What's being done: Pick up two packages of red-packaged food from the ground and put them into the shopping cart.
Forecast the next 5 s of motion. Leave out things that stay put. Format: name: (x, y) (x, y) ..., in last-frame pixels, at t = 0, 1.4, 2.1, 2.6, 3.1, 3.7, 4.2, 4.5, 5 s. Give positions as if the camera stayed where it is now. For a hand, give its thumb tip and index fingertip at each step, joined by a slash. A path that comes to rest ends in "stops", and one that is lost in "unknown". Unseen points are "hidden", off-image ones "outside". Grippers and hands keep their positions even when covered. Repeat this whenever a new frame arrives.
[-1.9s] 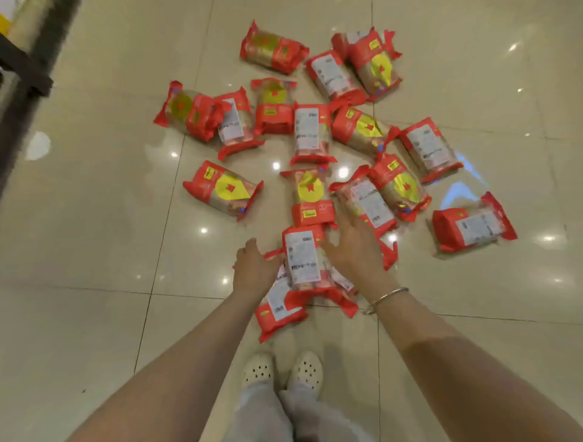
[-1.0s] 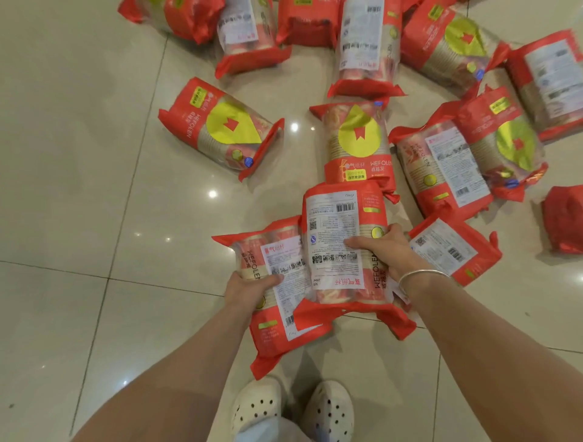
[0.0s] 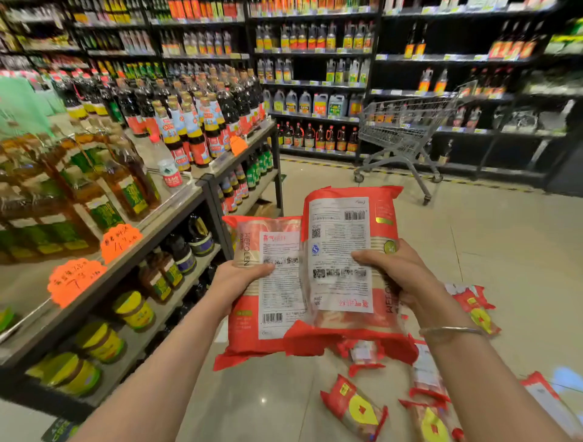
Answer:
red package with white label: (269, 284) (314, 74) (375, 56) (394, 60) (405, 79) (393, 125) (384, 145) (389, 135) (412, 87)
red package with white label: (352, 264) (341, 70) (396, 51) (413, 53) (423, 74) (411, 121) (405, 142) (406, 131) (419, 89)
left hand: (275, 272)/(267, 266) (323, 82)/(321, 80) (381, 64)/(379, 63) (398, 66)/(396, 69) (407, 83)/(405, 85) (395, 122)/(393, 123) (387, 137)/(383, 140) (393, 130)/(388, 129) (439, 79)/(439, 76)
right hand: (350, 261)/(358, 244) (348, 79)/(358, 78) (402, 59)/(409, 59) (417, 62)/(422, 61) (424, 80)/(428, 83) (411, 121)/(413, 123) (405, 140)/(407, 142) (410, 131)/(413, 132) (443, 83)/(450, 81)

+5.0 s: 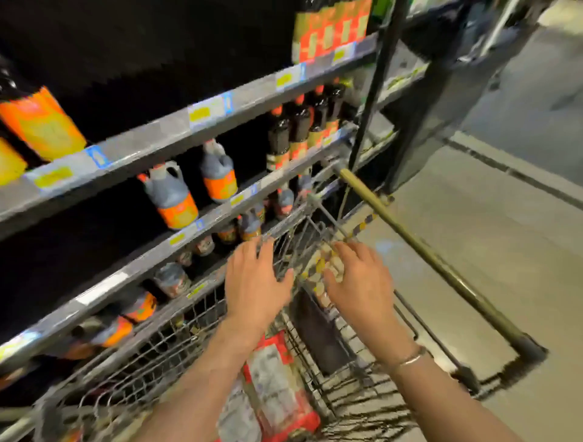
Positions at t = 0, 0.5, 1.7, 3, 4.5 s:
left hand: (293, 264)/(270, 234) outside unknown
right hand: (326, 274)/(337, 249) outside unknown

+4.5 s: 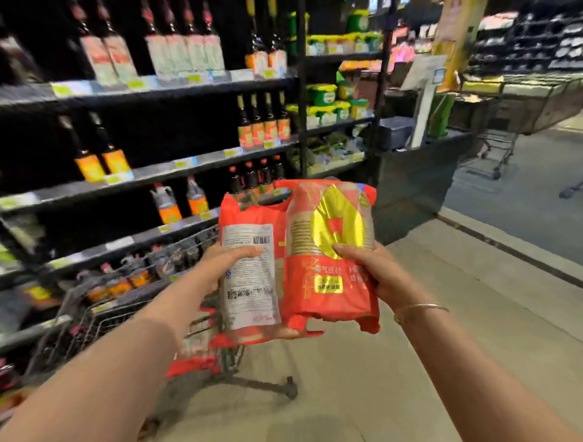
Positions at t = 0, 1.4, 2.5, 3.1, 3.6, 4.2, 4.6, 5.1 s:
red package with white label: (252, 273) (95, 326) (98, 339) (98, 339) hidden hidden hidden hidden
red package with gold emblem: (330, 253) (195, 359) (217, 399) (217, 399) hidden hidden hidden hidden
left hand: (263, 250)/(254, 244) (101, 309)/(95, 312) (114, 312)/(108, 307) (218, 229)/(227, 214) outside unknown
right hand: (332, 250)/(336, 241) (137, 298)/(146, 295) (154, 303)/(169, 294) (231, 238)/(249, 232) unknown

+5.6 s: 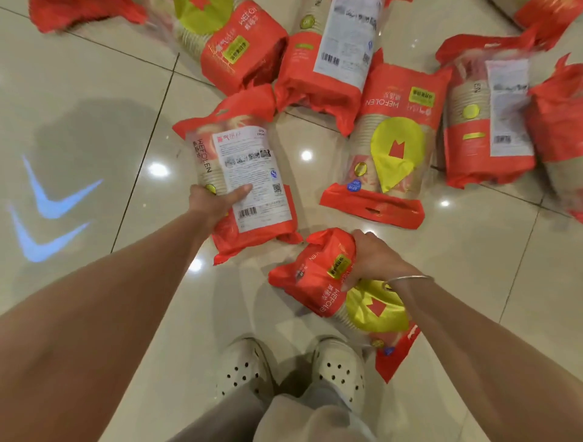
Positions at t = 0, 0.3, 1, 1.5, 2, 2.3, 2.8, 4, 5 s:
left hand: (254, 184)/(221, 189) (254, 197)/(221, 184) unknown

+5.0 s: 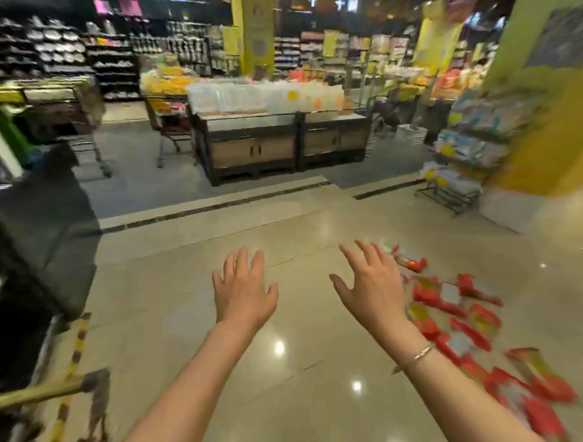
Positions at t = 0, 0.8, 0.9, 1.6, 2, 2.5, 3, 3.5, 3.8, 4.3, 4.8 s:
red package with white label: (510, 394) (510, 394) (510, 394) (510, 394) (510, 394) (512, 406) (532, 367) (560, 256) (550, 235) outside hidden
red package with gold emblem: (545, 419) (545, 419) (545, 419) (545, 419) (545, 419) (558, 431) outside outside outside outside hidden
left hand: (275, 279)/(257, 246) (569, 267)/(560, 245) outside/(579, 248) outside (530, 382)/(527, 368) (513, 404)/(496, 389) (539, 372)/(517, 360) (567, 263)/(546, 254) (558, 238)/(511, 232) outside unknown
right hand: (331, 276)/(343, 248) outside outside outside (582, 419)/(581, 400) (558, 438)/(548, 425) outside/(582, 388) outside outside (565, 320)/(491, 302) unknown

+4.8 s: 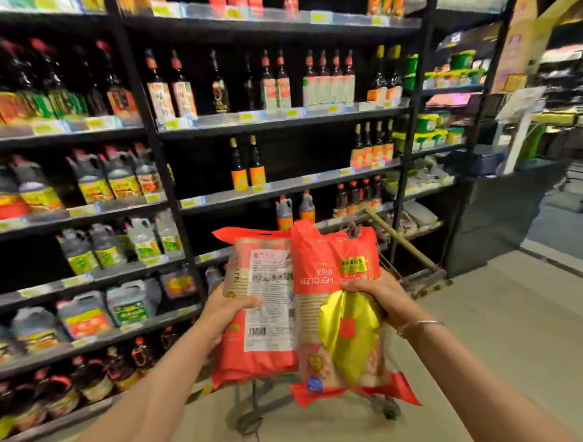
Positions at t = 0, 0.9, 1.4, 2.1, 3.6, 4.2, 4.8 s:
red package with white label: (260, 305) (238, 284) (240, 310) (242, 299) hidden hidden hidden
red package with gold emblem: (339, 312) (276, 284) (277, 308) (274, 290) hidden hidden hidden
left hand: (265, 304)/(253, 282) (245, 294)/(241, 290) (242, 320)/(240, 313) (258, 269)/(250, 265) unknown
right hand: (340, 289)/(343, 272) (273, 279)/(284, 282) (273, 302)/(288, 304) (284, 265)/(293, 267) unknown

